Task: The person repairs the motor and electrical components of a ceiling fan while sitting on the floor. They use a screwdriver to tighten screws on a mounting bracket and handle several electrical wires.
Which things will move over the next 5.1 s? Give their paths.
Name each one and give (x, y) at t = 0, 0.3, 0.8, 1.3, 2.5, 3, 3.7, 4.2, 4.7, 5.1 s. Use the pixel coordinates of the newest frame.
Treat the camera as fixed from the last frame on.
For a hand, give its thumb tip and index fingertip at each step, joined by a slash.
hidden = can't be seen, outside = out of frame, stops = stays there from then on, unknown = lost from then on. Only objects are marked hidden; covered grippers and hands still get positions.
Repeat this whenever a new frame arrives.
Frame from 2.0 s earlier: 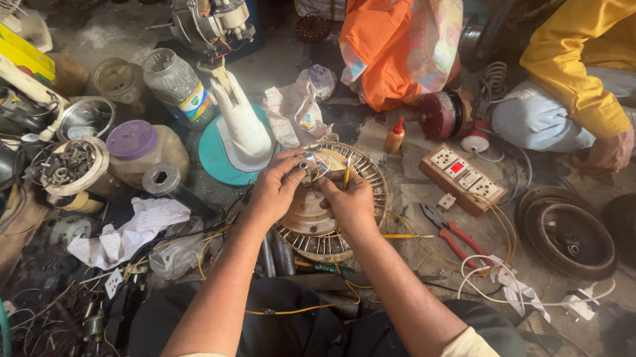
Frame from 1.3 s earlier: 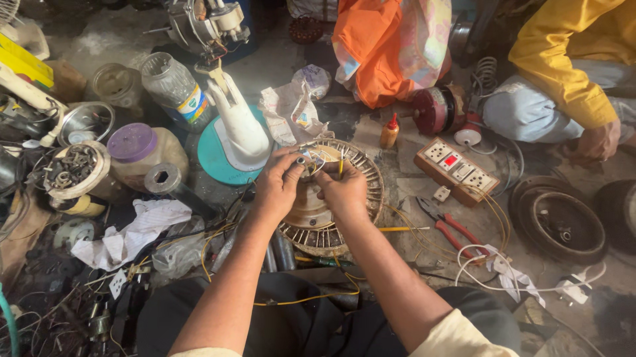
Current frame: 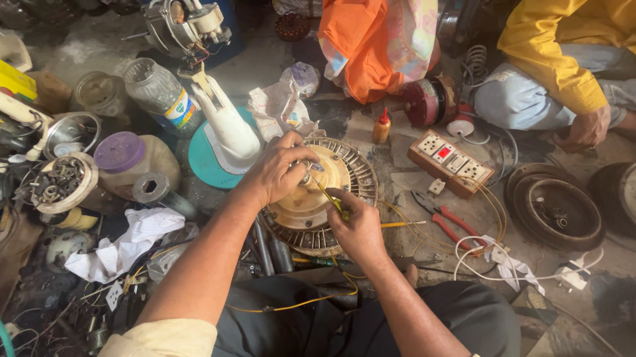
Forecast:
left hand: (302, 165)/(314, 159) (310, 161)/(323, 156) (302, 165)/(312, 167) (299, 166)/(306, 169) stops
right hand: (329, 206)/(330, 191) (332, 204)/(331, 187) (332, 208)/(334, 193) (325, 211)/(327, 194) (322, 211)/(322, 195) (323, 202)/(323, 194) (322, 193)/(325, 191) stops

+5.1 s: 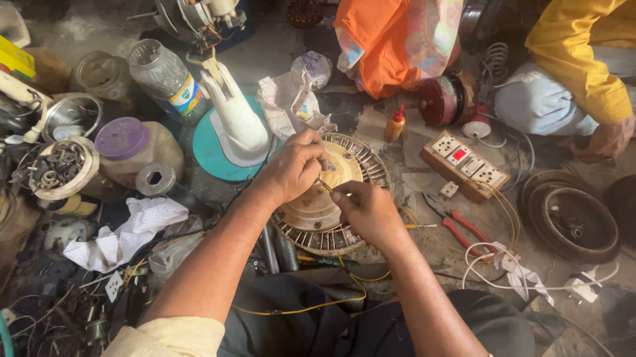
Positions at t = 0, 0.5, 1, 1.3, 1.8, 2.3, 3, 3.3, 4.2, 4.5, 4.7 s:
small yellow screwdriver: (336, 195) (348, 182) (356, 164) (356, 164) (364, 162) (352, 170) (337, 181) (336, 178) (354, 168) (344, 173) (342, 173)
left hand: (316, 161)/(320, 165) (314, 165)/(315, 138) (309, 169)/(303, 156) (310, 171)/(305, 158) (327, 182)/(322, 169) (334, 188)/(330, 180) (318, 188)/(311, 182) (315, 187)/(313, 184) (311, 182)/(302, 158) (312, 183)/(304, 161) (312, 183)/(306, 163)
right hand: (335, 196)/(336, 193) (341, 185)/(340, 183) (344, 171)/(346, 174) (343, 170)/(338, 161) (346, 166)/(353, 162) (344, 168)/(352, 168) (329, 198)/(320, 181) (324, 189)/(322, 177) (331, 176)/(335, 165) (333, 178)/(329, 166) (332, 180)/(328, 167)

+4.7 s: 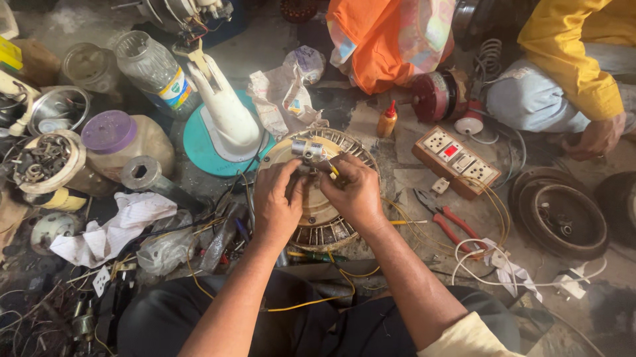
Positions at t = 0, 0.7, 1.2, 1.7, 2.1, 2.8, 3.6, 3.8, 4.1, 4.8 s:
small yellow screwdriver: (334, 171) (326, 178) (334, 172) (331, 176) (326, 183) (335, 167) (323, 173) (323, 170) (357, 154) (334, 193)
left hand: (303, 180)/(298, 160) (304, 180)/(298, 163) (310, 182)/(302, 165) (308, 181)/(303, 179) (306, 184)/(298, 183) (303, 182)/(311, 141) (307, 182)/(311, 141) (306, 181)/(312, 141) (319, 183)/(304, 145) (315, 175)/(293, 136)
right hand: (324, 177)/(320, 164) (320, 180)/(319, 168) (319, 177)/(315, 168) (319, 181)/(319, 171) (319, 188)/(317, 174) (323, 177)/(322, 168) (324, 180)/(320, 165) (322, 177)/(320, 163) (350, 171)/(350, 147) (338, 197)/(334, 184)

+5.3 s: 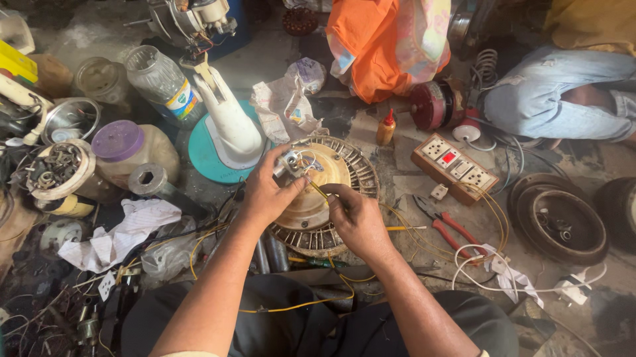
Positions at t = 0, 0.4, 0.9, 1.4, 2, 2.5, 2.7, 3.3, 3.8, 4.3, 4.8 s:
small yellow screwdriver: (327, 198) (326, 198) (326, 196) (326, 200) (337, 171) (319, 165) (317, 165) (326, 163) (327, 169) (328, 171) (341, 160)
left hand: (308, 180)/(289, 146) (307, 180)/(287, 147) (305, 182)/(287, 149) (308, 186)/(289, 152) (306, 191)/(294, 148) (307, 189)/(296, 146) (307, 188)/(298, 145) (308, 189)/(301, 145) (307, 183)/(305, 170) (306, 189)/(303, 188) (309, 183)/(310, 139)
right hand: (330, 199)/(325, 189) (329, 199)/(323, 189) (333, 202)/(328, 190) (331, 201)/(327, 189) (321, 184)/(325, 170) (315, 173)/(314, 163) (315, 172)/(314, 163) (319, 171)/(319, 165) (318, 176)/(319, 170) (316, 180)/(319, 173) (326, 170)/(333, 168)

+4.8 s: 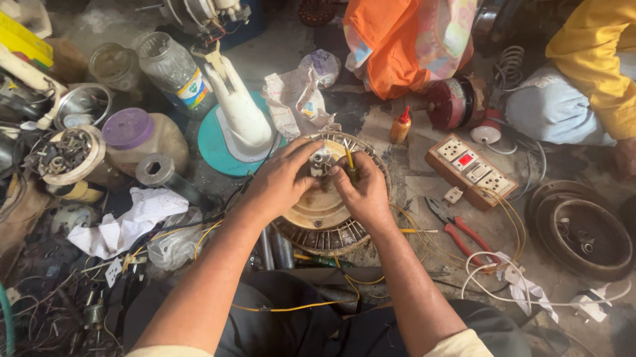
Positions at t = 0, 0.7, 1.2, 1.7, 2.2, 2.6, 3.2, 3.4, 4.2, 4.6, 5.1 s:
small yellow screwdriver: (350, 161) (337, 169) (328, 169) (333, 165) (352, 160) (357, 198) (344, 202) (343, 202) (334, 195) (328, 192) (328, 191)
left hand: (316, 183)/(318, 138) (315, 183)/(318, 141) (314, 183)/(319, 141) (316, 183)/(317, 142) (313, 179)/(317, 136) (321, 181)/(342, 165) (321, 180)/(326, 158) stops
right hand: (334, 170)/(341, 169) (334, 178)/(336, 168) (329, 178)/(330, 167) (326, 174)/(328, 166) (345, 169)/(351, 151) (354, 206)/(357, 188) (340, 208)/(337, 186) (338, 208)/(335, 186) (326, 202)/(340, 188) (328, 195)/(330, 188) (326, 191)/(330, 193)

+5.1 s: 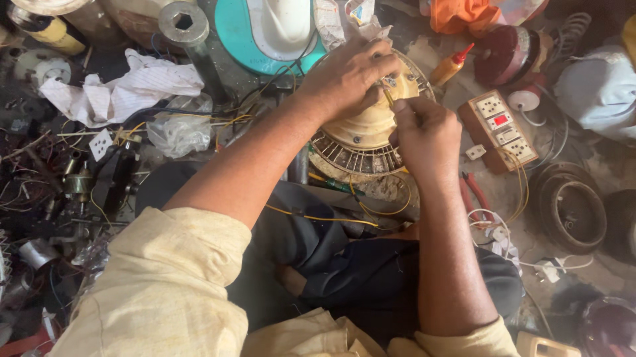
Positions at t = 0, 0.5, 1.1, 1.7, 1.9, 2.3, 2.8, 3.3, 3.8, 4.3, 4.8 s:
small yellow screwdriver: (395, 106) (394, 108) (399, 125) (399, 124) (400, 132) (405, 128) (339, 246) hidden hidden hidden hidden
long yellow wire: (323, 219) (323, 219) (323, 219) (323, 219) (323, 219) (323, 219) (276, 224) (203, 264) (276, 219) (246, 232) (210, 237)
black wire: (248, 98) (248, 98) (248, 98) (248, 98) (248, 98) (248, 98) (248, 98) (248, 98) (248, 98) (230, 108) (190, 99)
left hand: (378, 92)/(399, 68) (377, 91)/(396, 68) (376, 90)/(395, 67) (380, 88)/(398, 68) (375, 88)/(396, 67) (358, 92)/(380, 48) (244, 129)/(224, 118) (160, 199)/(175, 151) (231, 297)/(251, 258) (111, 171)/(150, 166) (102, 173)/(105, 155)
right hand: (396, 106)/(394, 110) (397, 102)/(389, 109) (393, 102)/(385, 102) (392, 101)/(391, 96) (389, 104)/(389, 98) (395, 135)/(401, 136) (321, 254)/(325, 248) (290, 131)/(318, 94) (281, 105)/(297, 63) (215, 124)/(214, 98) (173, 113)/(176, 96)

